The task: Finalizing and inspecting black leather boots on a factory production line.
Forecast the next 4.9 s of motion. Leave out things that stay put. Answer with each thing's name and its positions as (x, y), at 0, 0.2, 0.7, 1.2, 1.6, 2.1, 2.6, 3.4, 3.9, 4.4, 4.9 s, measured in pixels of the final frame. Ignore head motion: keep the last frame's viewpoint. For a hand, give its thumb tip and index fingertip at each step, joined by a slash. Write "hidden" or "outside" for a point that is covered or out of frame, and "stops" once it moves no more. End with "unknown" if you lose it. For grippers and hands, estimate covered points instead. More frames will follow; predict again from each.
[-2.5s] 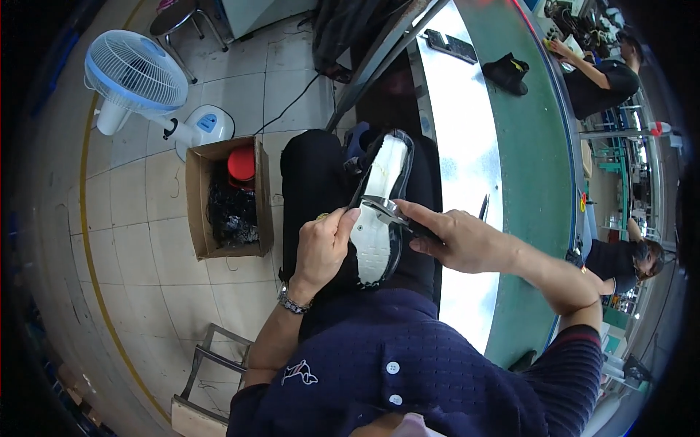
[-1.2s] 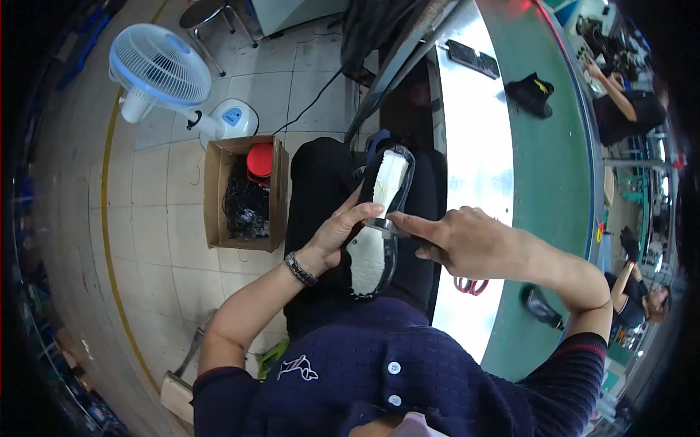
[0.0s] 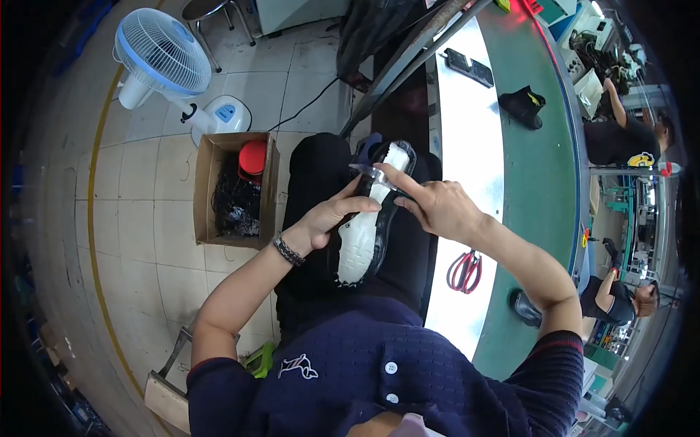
green-handled lasting pliers: (394, 186) (387, 190) (399, 206) (398, 245) (392, 250) (381, 242) (363, 235) (377, 265) (406, 202) (422, 171) (456, 188)
left hand: (377, 202)/(375, 180) (373, 213)/(372, 185) (354, 203)/(371, 192) (350, 221)/(368, 207) (367, 233)/(364, 206) (366, 249)/(369, 212) (358, 239)/(339, 198) (371, 280)/(373, 261) (370, 258)/(367, 225) (385, 217)/(374, 189) (384, 241)/(378, 185)
right hand: (404, 202)/(382, 160) (397, 214)/(377, 169) (409, 227)/(396, 187) (419, 250)/(370, 241) (413, 255)/(373, 227) (391, 250)/(363, 213) (385, 254)/(358, 211) (391, 274)/(348, 249) (410, 224)/(388, 179) (424, 197)/(407, 145) (449, 202)/(438, 173)

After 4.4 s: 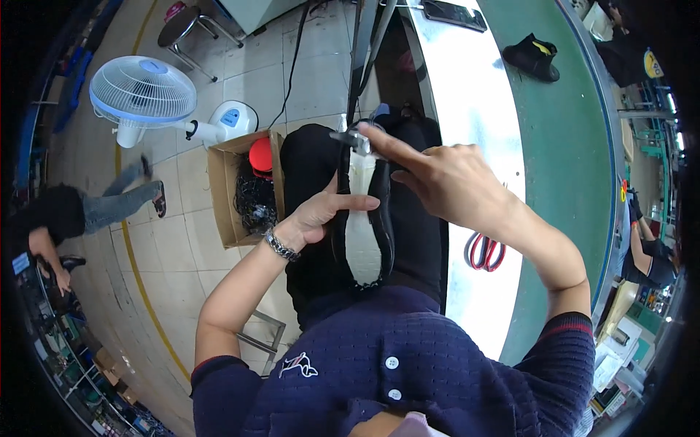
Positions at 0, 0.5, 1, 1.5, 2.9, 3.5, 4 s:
black leather ankle boot: (363, 208) (367, 208) (379, 213) (384, 228) (457, 200) (466, 202) (585, 191)
green-handled lasting pliers: (387, 155) (430, 170) (436, 269) (439, 267) (534, 227) stops
left hand: (375, 205)/(369, 171) (377, 232)/(368, 169) (352, 248)/(361, 165) (399, 223)/(382, 179) (501, 342)/(473, 300) (503, 330)/(487, 291) (490, 286)/(497, 267)
right hand: (413, 178)/(376, 123) (434, 186)/(419, 149) (424, 258)/(418, 273) (415, 270)/(441, 292) (480, 212)/(464, 152) (485, 180)/(470, 164) (600, 211)/(600, 225)

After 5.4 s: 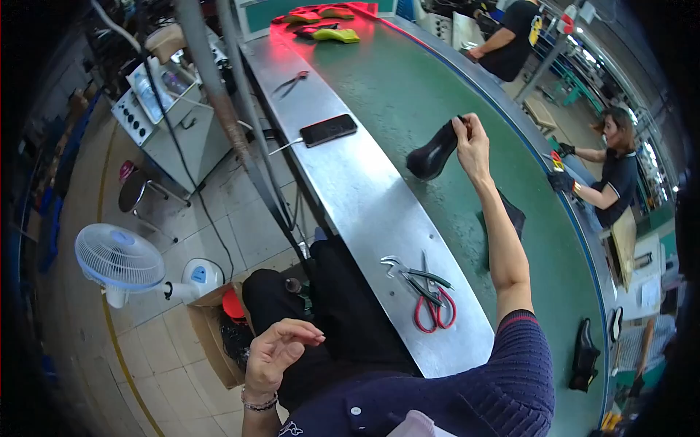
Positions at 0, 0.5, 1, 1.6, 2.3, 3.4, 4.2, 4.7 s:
black leather ankle boot: (434, 151) (356, 295) (342, 298) (289, 338) (315, 323) (327, 324) stops
green-handled lasting pliers: (415, 277) (415, 277) (415, 277) (413, 269) (323, 295) (334, 281) (310, 277) (291, 271)
left hand: (299, 341)/(308, 331) (361, 349)/(334, 270) (352, 349)/(319, 276) (268, 323)/(288, 320) (289, 286)/(273, 271) (287, 272)/(289, 270) (286, 276)/(284, 268) (286, 283)/(281, 270)
right hand: (455, 121)/(459, 125) (353, 229)/(361, 240) (342, 237)/(343, 243) (414, 277)/(414, 262) (325, 305)/(324, 277) (346, 296)/(325, 269) (324, 284)/(295, 251) (312, 282)/(277, 247)

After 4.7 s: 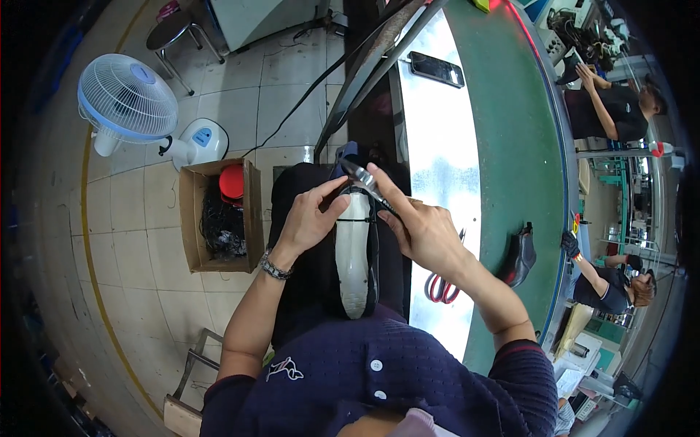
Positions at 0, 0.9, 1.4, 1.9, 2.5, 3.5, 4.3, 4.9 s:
black leather ankle boot: (354, 249) (346, 252) (350, 248) (349, 245) (349, 245) (349, 245) (383, 223) (385, 193)
green-handled lasting pliers: (378, 197) (445, 214) (445, 214) (445, 214) (445, 214) (445, 214) (452, 224) (467, 252)
red-handled scissors: (445, 277) (449, 269) (433, 280) (390, 279) (423, 287) (448, 147) stops
left hand: (349, 199)/(342, 179) (365, 225)/(364, 217) (348, 223)/(347, 224) (338, 240)/(318, 208) (359, 225)/(355, 205) (194, 208)/(180, 200) (375, 184)/(366, 179) (413, 194)/(421, 174)
right hand: (388, 216)/(380, 165) (448, 268)/(463, 260) (425, 303)/(418, 284) (392, 287)/(378, 306) (409, 296)/(417, 310) (449, 171)/(455, 158) (444, 228)/(448, 218) (442, 255)/(442, 230)

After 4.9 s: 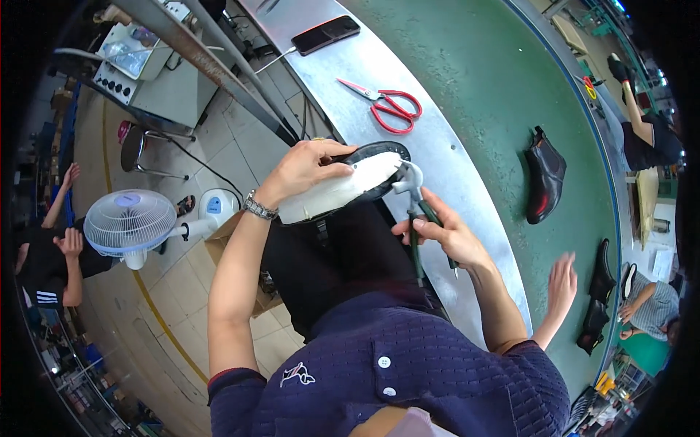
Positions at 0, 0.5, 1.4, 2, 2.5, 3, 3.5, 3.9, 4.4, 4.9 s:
black leather ankle boot: (345, 182) (349, 179) (351, 163) (345, 176) (346, 172) (343, 175) (346, 171) stops
green-handled lasting pliers: (419, 212) (396, 198) (375, 167) (367, 175) (370, 170) (351, 140) (362, 145) (337, 156) (330, 163) (336, 202)
left hand: (351, 175)/(355, 149) (346, 149)/(342, 150) (355, 182)/(325, 130) (363, 191)/(338, 147) (365, 185)/(342, 155) (361, 182)/(340, 154) (361, 182)/(341, 152) (355, 182)/(340, 158) (359, 183)/(339, 158) (319, 178)/(305, 145)
right hand: (417, 219)/(416, 188) (384, 194)/(378, 174) (386, 177)/(363, 137) (386, 195)/(374, 154) (411, 181)/(377, 151) (381, 153)/(371, 112) (384, 155)/(377, 115) (378, 164)/(356, 126) (375, 172)/(356, 128) (360, 204)/(350, 180)

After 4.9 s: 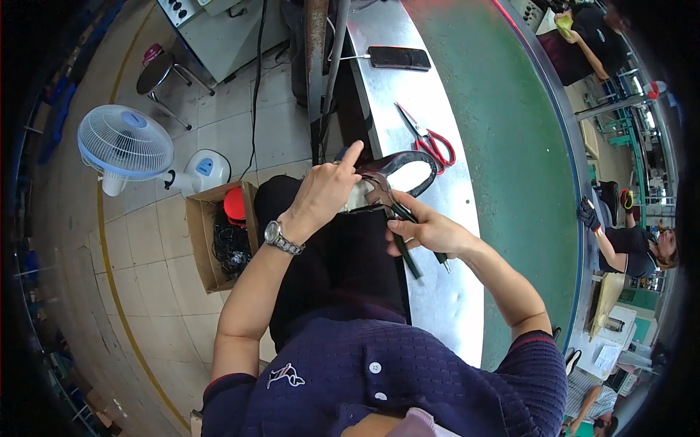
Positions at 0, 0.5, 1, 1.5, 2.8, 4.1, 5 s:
black leather ankle boot: (374, 186) (375, 189) (373, 183) (377, 182) (370, 177) (313, 248) (331, 247)
green-handled lasting pliers: (398, 213) (401, 217) (410, 163) (388, 183) (352, 186) (346, 256) (342, 275)
left hand: (358, 185)/(358, 149) (357, 206)/(359, 176) (359, 203)/(362, 176) (362, 200)/(364, 177) (337, 212)/(328, 172) (293, 252)/(290, 248) (313, 236)/(325, 216)
right hand: (392, 223)/(384, 198) (403, 230)/(396, 191) (412, 187)/(419, 139) (399, 201)/(394, 154) (367, 210)/(351, 160) (356, 278)/(338, 238) (355, 295)/(328, 257)

